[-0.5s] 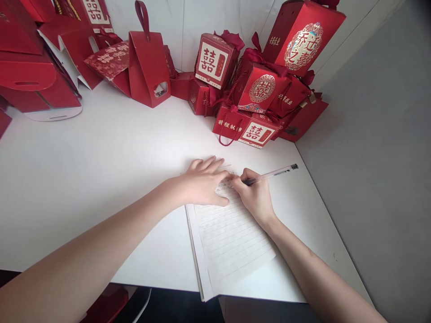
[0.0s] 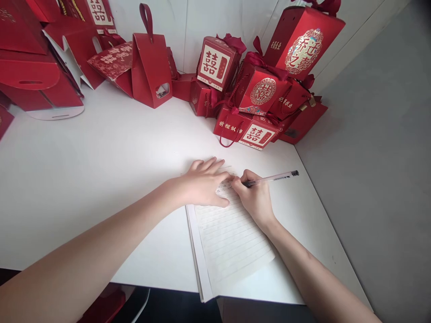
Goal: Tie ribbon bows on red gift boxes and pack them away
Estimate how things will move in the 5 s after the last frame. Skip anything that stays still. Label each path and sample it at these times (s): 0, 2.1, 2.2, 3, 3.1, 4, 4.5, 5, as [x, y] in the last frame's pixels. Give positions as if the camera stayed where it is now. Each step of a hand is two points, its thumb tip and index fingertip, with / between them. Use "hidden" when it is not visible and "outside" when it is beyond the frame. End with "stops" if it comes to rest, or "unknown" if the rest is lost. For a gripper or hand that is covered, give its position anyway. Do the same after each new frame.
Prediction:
black and clear pen: [271, 179] [261, 180] [259, 180] [241, 180] stops
red gift box with ribbon bow and cord handle: [218, 64] [218, 64] [218, 64] [218, 64] [218, 64] [204, 71] [203, 113] [201, 170]
right hand: [237, 180]/[248, 190] [259, 174]/[255, 165] [260, 174]/[254, 164] [261, 150]/[257, 136] [243, 125]/[232, 119] [186, 39]/[212, 33] unknown

